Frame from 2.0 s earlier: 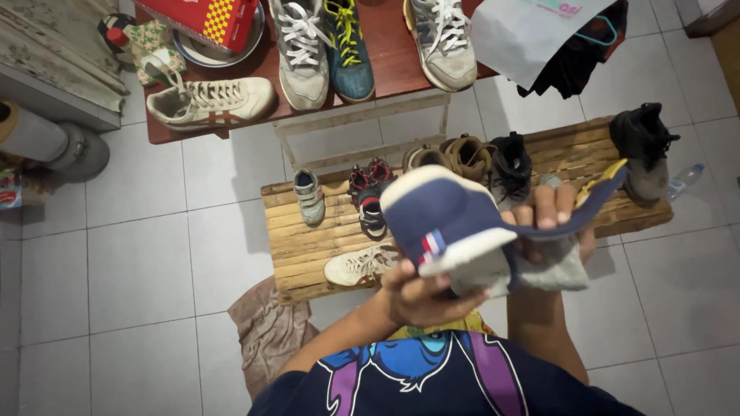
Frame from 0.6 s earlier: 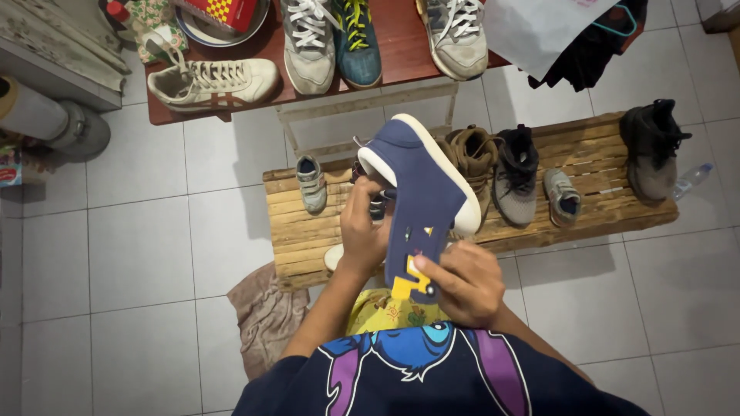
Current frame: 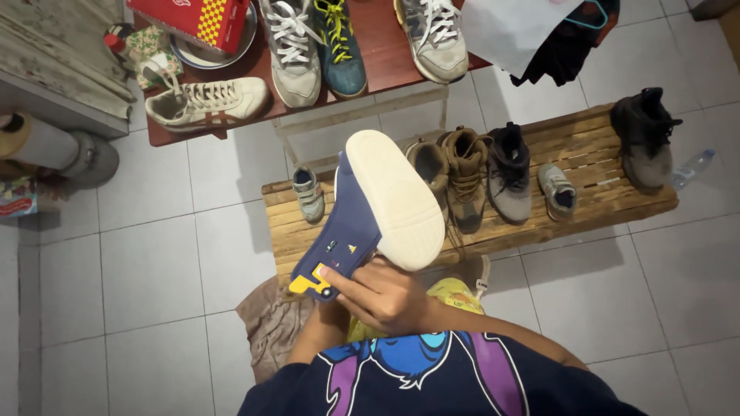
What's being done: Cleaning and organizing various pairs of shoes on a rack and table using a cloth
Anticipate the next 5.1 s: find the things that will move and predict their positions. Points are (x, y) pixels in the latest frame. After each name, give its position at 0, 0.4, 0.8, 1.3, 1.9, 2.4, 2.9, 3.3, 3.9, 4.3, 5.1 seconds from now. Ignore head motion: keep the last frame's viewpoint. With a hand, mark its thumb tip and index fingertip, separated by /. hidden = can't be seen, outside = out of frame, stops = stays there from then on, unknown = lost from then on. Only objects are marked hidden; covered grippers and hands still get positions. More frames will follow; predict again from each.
navy toddler shoe with yellow digger: (376, 208) (381, 213) (382, 218) (378, 219) (438, 197) (437, 210) (434, 210) (433, 213) (425, 222) (416, 226) (405, 227)
grey cleaning cloth: hidden hidden hidden hidden (495, 245) (513, 241) (515, 240) (501, 240) (492, 247) (480, 259) (460, 274)
left hand: (365, 166)/(373, 165) (360, 154)/(388, 159) (358, 151)/(389, 159) (377, 193)/(383, 183) (401, 257)/(407, 230) (393, 246)/(392, 234) (392, 253)/(399, 242) (392, 263)/(397, 247) (395, 259)/(395, 251) (403, 256)/(397, 244) (400, 239)/(392, 227)
right hand: (341, 295)/(323, 268) (341, 300)/(325, 272) (341, 304)/(327, 276) (342, 308)/(326, 281) (521, 170)/(500, 193) (524, 165)/(505, 176) (544, 166)/(516, 177) (520, 168)/(504, 188) (500, 178)/(487, 199) (467, 208)/(454, 206) (440, 226)/(427, 217)

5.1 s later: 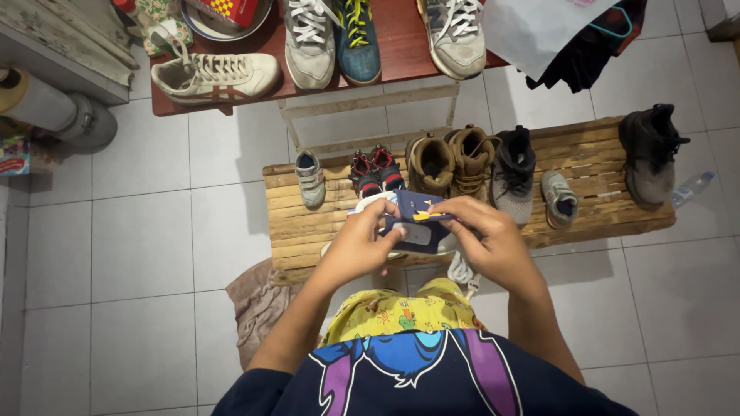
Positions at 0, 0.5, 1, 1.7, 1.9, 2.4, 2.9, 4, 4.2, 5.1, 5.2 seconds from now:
navy toddler shoe with yellow digger: (412, 220) (415, 215) (413, 219) (423, 205) (430, 210) (489, 216) (638, 228) outside outside outside outside
grey cleaning cloth: (464, 272) (459, 276) (470, 271) (484, 265) (485, 267) (522, 292) (623, 295) outside outside outside outside
left hand: (405, 232)/(397, 218) (397, 228)/(388, 208) (389, 226)/(383, 213) (403, 228)/(391, 211) (411, 237)/(402, 213) (459, 229)/(466, 177) (631, 231)/(618, 209) outside outside outside outside
right hand: (448, 222)/(436, 212) (438, 238)/(421, 220) (435, 251)/(415, 226) (473, 212)/(471, 183) (473, 213)/(459, 196) (542, 228)/(513, 228) (688, 293)/(648, 278) outside outside outside outside

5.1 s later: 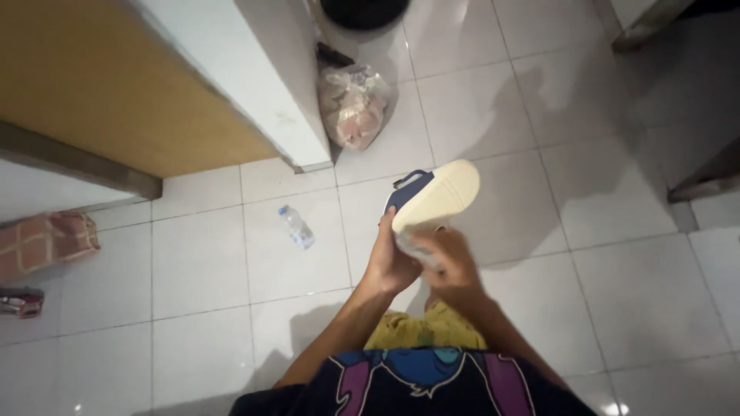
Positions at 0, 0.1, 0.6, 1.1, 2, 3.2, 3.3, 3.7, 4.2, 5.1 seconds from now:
navy toddler shoe with yellow digger: (432, 195) (455, 169) (504, 69) outside outside outside outside outside outside outside
grey cleaning cloth: (417, 247) (482, 188) (589, 20) outside outside outside outside outside outside outside
left hand: (390, 208)/(429, 207) (412, 179)/(449, 181) (476, 77)/(498, 87) outside outside outside outside outside outside outside
right hand: (425, 256)/(416, 232) (476, 195)/(478, 169) (585, 29)/outside outside outside outside outside outside outside outside

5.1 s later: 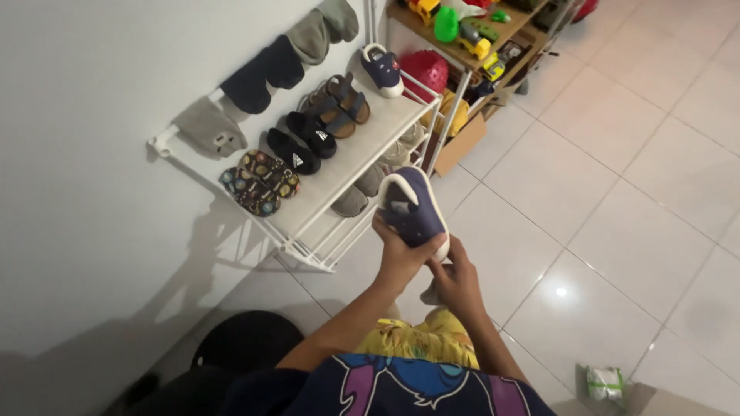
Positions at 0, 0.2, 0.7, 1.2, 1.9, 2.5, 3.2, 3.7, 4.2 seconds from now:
navy toddler shoe with yellow digger: (413, 211) (404, 174) (386, 117) (387, 113) (380, 94) (373, 91) stops
grey cleaning cloth: (434, 290) (434, 251) (452, 121) (414, 90) (425, 57) (425, 62) (415, 61) (413, 57) (435, 125)
navy toddler shoe with red truck: (383, 70) (383, 70) (383, 70) (382, 69) (393, 59) (395, 67) stops
left hand: (439, 236)/(388, 207) (426, 192)/(383, 178) (403, 119)/(368, 126) (413, 115)/(372, 135) (404, 98)/(373, 115) (392, 92)/(368, 114) (400, 103)/(365, 100) (398, 102)/(364, 101) (406, 142)/(417, 144)
right hand: (429, 258)/(439, 235) (423, 221)/(428, 198) (425, 109)/(416, 104) (397, 85)/(383, 57) (402, 55)/(393, 51) (401, 60)/(394, 59) (394, 56)/(388, 56) (389, 46)/(389, 45) (410, 110)/(407, 118)

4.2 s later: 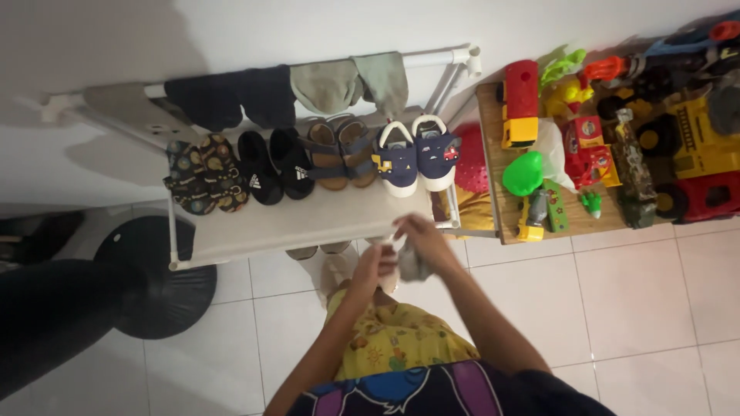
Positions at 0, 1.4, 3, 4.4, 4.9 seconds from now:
grey cleaning cloth: (413, 261) outside outside outside outside
left hand: (377, 247)/(392, 251) outside outside unknown
right hand: (402, 225)/(396, 225) outside outside outside outside

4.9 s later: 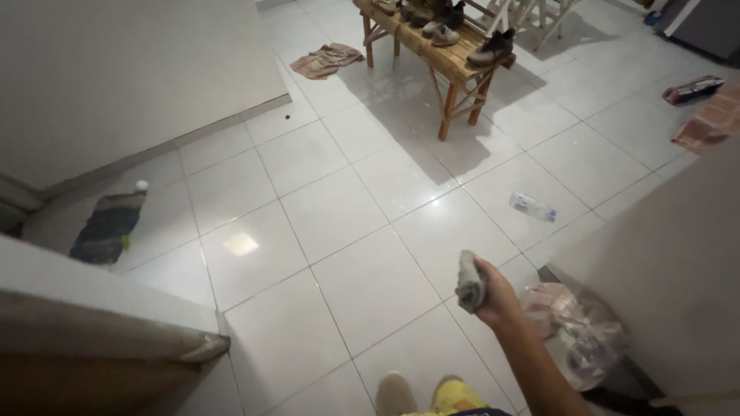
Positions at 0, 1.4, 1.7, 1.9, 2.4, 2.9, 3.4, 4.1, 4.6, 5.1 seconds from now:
grey cleaning cloth: (468, 282) (412, 89) (410, 35) (409, 25) (436, 11) (430, 51) (434, 58) outside outside outside
small grey sneaker with orange heel: (445, 36) (445, 36) (445, 36) (445, 36) (445, 36) (447, 37) (450, 48) outside outside outside
right hand: (478, 259)/(467, 262) (419, 76)/(417, 77) (415, 29)/(412, 28) (415, 16)/(418, 15) (439, 6)/(437, 5) (428, 39)/(440, 43) (436, 47)/(443, 58) outside outside outside

